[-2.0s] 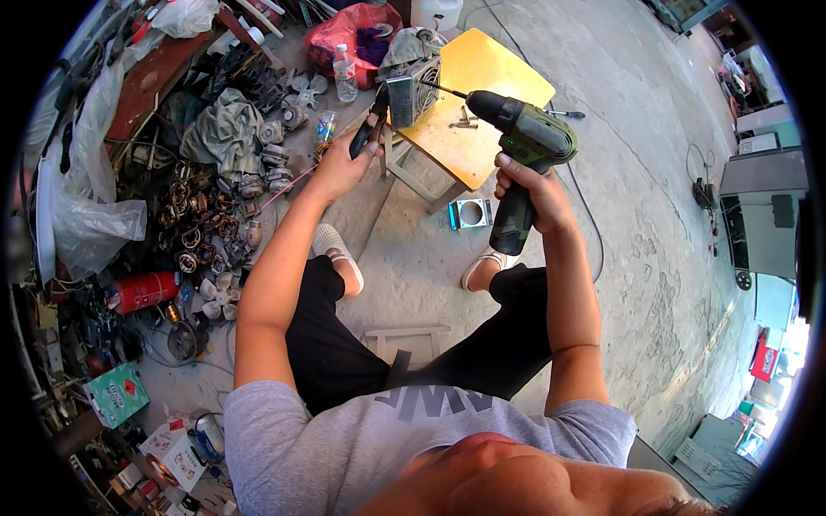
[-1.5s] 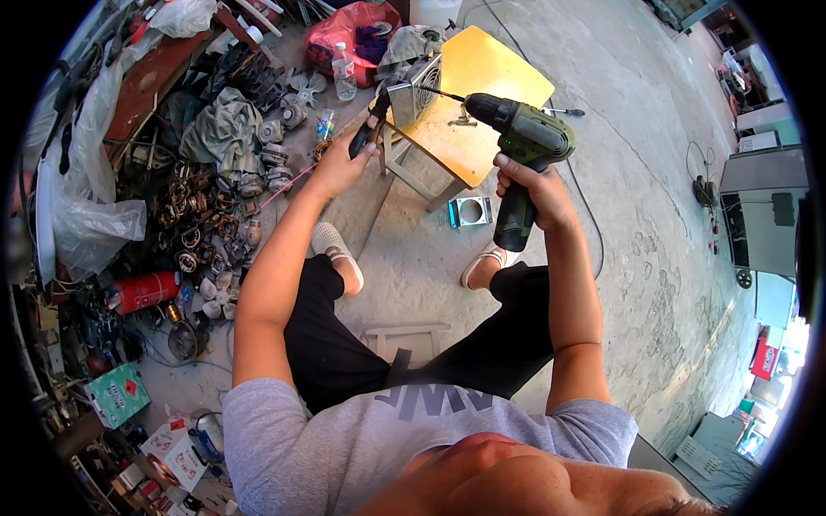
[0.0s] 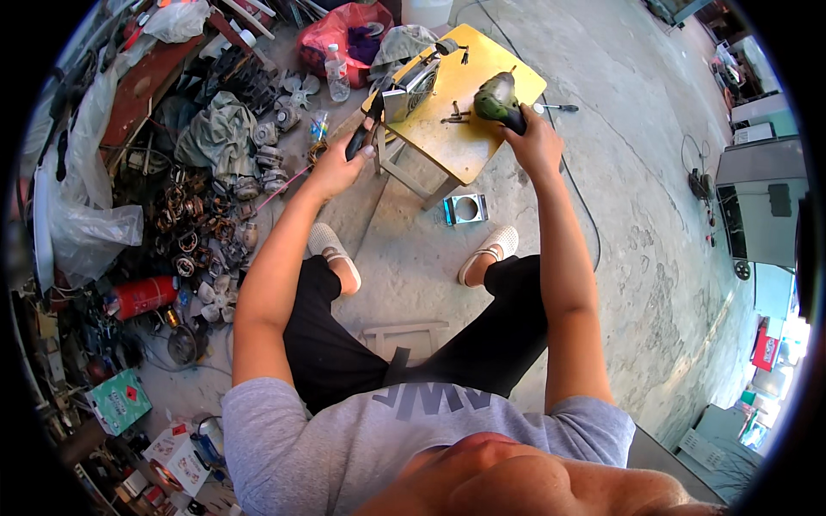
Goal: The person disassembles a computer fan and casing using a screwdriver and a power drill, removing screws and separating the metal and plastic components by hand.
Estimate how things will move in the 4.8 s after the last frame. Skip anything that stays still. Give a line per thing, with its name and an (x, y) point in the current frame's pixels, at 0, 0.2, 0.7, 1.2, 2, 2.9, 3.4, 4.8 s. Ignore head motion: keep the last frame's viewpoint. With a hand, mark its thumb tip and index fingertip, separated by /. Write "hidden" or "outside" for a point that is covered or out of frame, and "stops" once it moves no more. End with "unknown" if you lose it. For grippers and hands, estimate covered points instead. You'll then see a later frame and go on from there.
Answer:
pliers with black and brown handles: (368, 125) (371, 125) (372, 124) (365, 128) (433, 115) (425, 138) stops
computer fan with metal bracket and grille: (412, 89) (415, 86) (415, 77) (420, 79) (454, 59) (414, 81) stops
left hand: (372, 149)/(369, 130) (376, 150)/(373, 127) (376, 148)/(377, 141) (372, 149)/(373, 134) (452, 151)/(441, 112) (398, 95)/(398, 90) stops
right hand: (501, 129)/(522, 109) (492, 105)/(505, 88) (399, 120)/(412, 86) (393, 121)/(414, 90) (441, 98)/(464, 71) (426, 96)/(433, 83) (429, 88)/(426, 102) (427, 92)/(430, 104)

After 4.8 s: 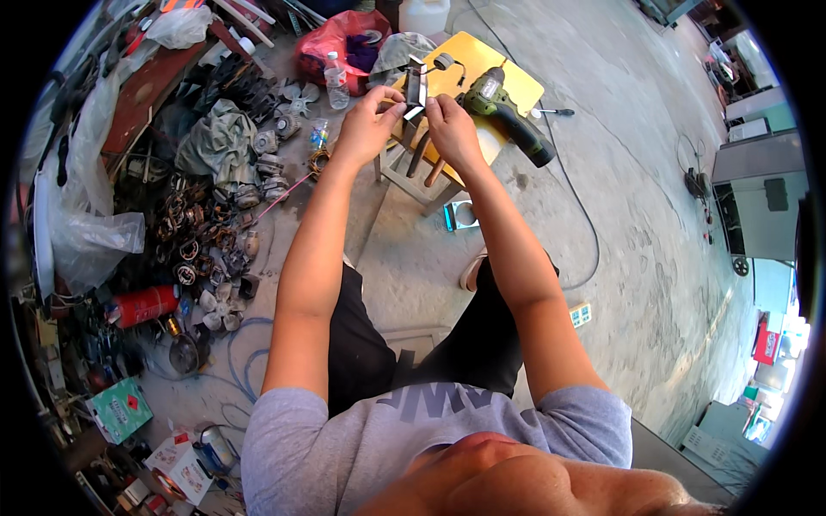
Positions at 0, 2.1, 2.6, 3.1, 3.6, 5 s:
pliers with black and brown handles: (425, 146) (425, 146) (425, 146) (425, 146) (425, 146) (446, 124)
computer fan with metal bracket and grille: (414, 88) (420, 86) (422, 85) (425, 79) (419, 91) (390, 97)
left hand: (404, 107)/(400, 99) (416, 111)/(412, 102) (414, 112)/(410, 103) (433, 117)/(431, 102) (423, 117)/(403, 96) (378, 90)/(375, 91)
right hand: (429, 99)/(432, 111) (440, 106)/(441, 102) (460, 107)/(451, 104) (449, 112)/(443, 123) (479, 121)/(474, 113) (456, 132)/(468, 132)

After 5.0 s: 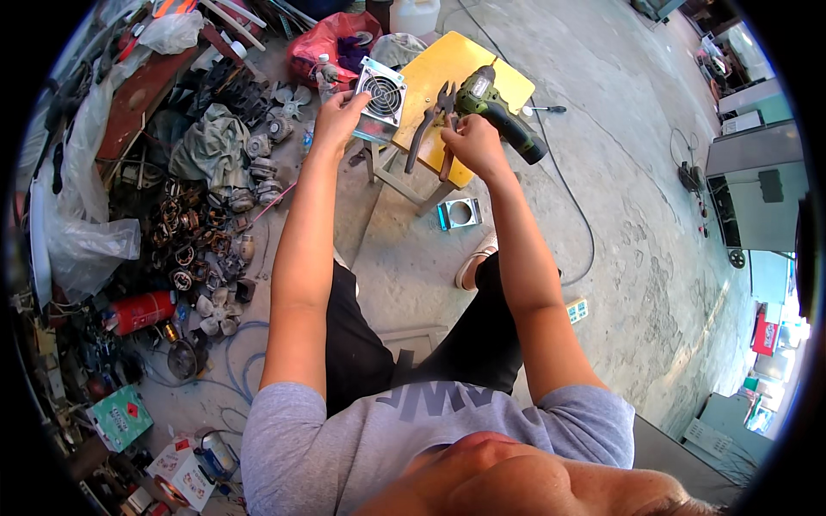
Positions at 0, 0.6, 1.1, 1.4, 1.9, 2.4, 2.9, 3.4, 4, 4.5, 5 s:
pliers with black and brown handles: (434, 123) (484, 94) (413, 112) (409, 103) (389, 114) (398, 135) (388, 143) (350, 154) (335, 164) stops
computer fan with metal bracket and grille: (378, 98) (403, 89) (435, 82) (442, 84) (455, 88) (455, 93) (425, 86) (399, 89) (385, 91) (382, 93) (378, 93)
left hand: (366, 92)/(364, 93) (423, 115)/(396, 102) (431, 122)/(421, 116) (414, 115)/(425, 104) (385, 107)/(408, 97) (404, 154)/(423, 140) (402, 174)/(408, 145) (380, 187)/(379, 143) (360, 194)/(364, 151) (365, 198)/(364, 154) (358, 192)/(361, 161)
right hand: (445, 130)/(458, 131) (469, 98)/(454, 84) (419, 126)/(420, 106) (424, 122)/(428, 108) (458, 103)/(458, 82) (449, 113)/(470, 81) (424, 115)/(434, 77) (399, 117)/(401, 80) (389, 124)/(387, 89) stops

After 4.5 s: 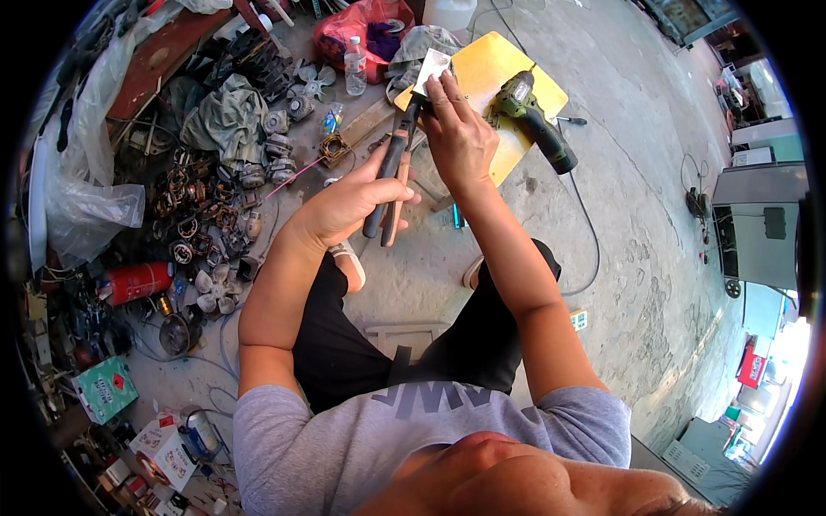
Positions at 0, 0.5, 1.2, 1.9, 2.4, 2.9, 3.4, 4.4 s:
green and black cordless drill: (530, 116) (530, 116) (530, 98) (545, 149) (548, 152) (549, 153) (557, 150) (559, 151)
pliers with black and brown handles: (398, 150) (391, 146) (381, 140) (366, 127) (370, 128) (372, 127) (374, 128) (379, 127)
computer fan with metal bracket and grille: (430, 83) (427, 82) (434, 86) (433, 76) (434, 78) (435, 76) (441, 77) (444, 74)
left hand: (406, 187)/(405, 142) (396, 180)/(399, 149) (383, 160)/(389, 151) (374, 146)/(375, 121) (375, 147)/(376, 119) (377, 147)/(379, 126) (379, 151)/(380, 122) (381, 158)/(392, 132)
right hand: (431, 113)/(433, 81) (431, 116)/(436, 81) (521, 114)/(547, 105) (515, 163)/(506, 152) (517, 163)/(509, 157) (518, 163)/(509, 160) (526, 163)/(517, 159) (526, 166)/(526, 163)

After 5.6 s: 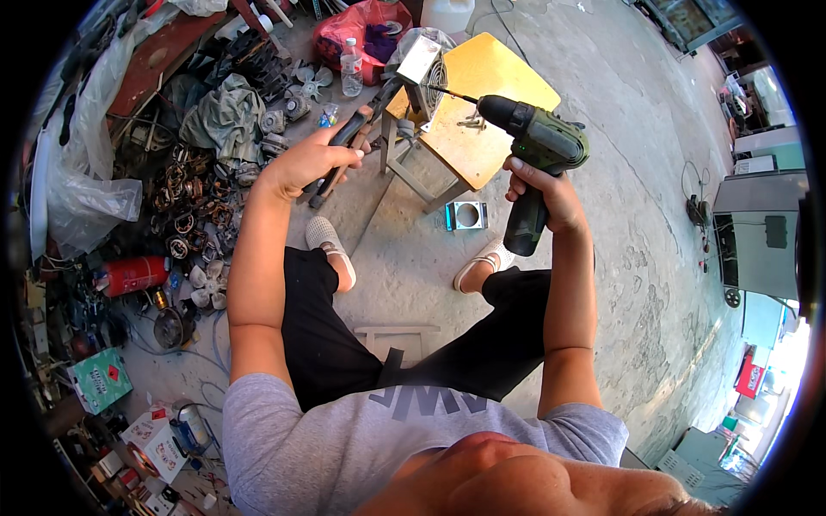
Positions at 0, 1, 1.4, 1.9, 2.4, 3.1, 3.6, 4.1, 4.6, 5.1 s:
green and black cordless drill: (541, 148) (550, 149) (523, 120) stops
pliers with black and brown handles: (356, 126) (357, 130) (355, 131) (363, 132) (386, 130) (436, 129) (428, 93) (391, 127) stops
computer fan with metal bracket and grille: (422, 77) (418, 89) (417, 89) (423, 91) (475, 67) (526, 84) (499, 76) (459, 64) (432, 64) (444, 78)
left hand: (360, 154)/(368, 120) (360, 151)/(366, 120) (360, 150)/(368, 132) (367, 153)/(377, 136) (386, 151)/(396, 141) (435, 150)/(428, 118) (433, 116)/(421, 88) (473, 107)/(445, 79) (434, 91)/(407, 65) (443, 97)/(429, 75)
right hand: (511, 163)/(511, 163) (522, 161)/(519, 162) (514, 140)/(532, 126) (425, 128)/(454, 77) (470, 81)/(482, 78) (529, 84)/(525, 82) (501, 82)/(498, 81) (444, 98)/(482, 68) (436, 108)/(456, 73) (450, 88)/(453, 94)

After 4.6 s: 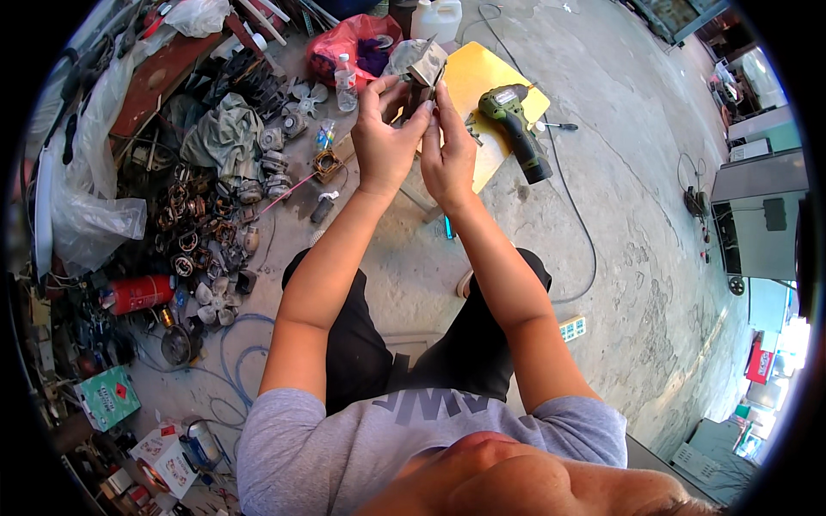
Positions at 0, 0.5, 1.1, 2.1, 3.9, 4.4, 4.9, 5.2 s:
pliers with black and brown handles: (386, 140) (386, 140) (386, 140) hidden (425, 137) (408, 142) stops
computer fan with metal bracket and grille: (422, 77) (434, 90) (389, 86) (436, 97) (468, 82) (453, 82) (442, 85) (444, 87)
left hand: (425, 103)/(398, 80) (434, 108)/(420, 88) (365, 84)/(359, 71) (433, 136)/(448, 128) (412, 177)/(435, 141) (382, 190)/(415, 153) (379, 187)/(408, 152) (385, 176)/(408, 155)
right hand: (428, 119)/(445, 85) (440, 100)/(444, 105) (484, 120)/(486, 118) (459, 114)/(454, 110) (472, 104)/(489, 88) (461, 108)/(477, 92) (451, 111)/(466, 93) (452, 114)/(468, 95)

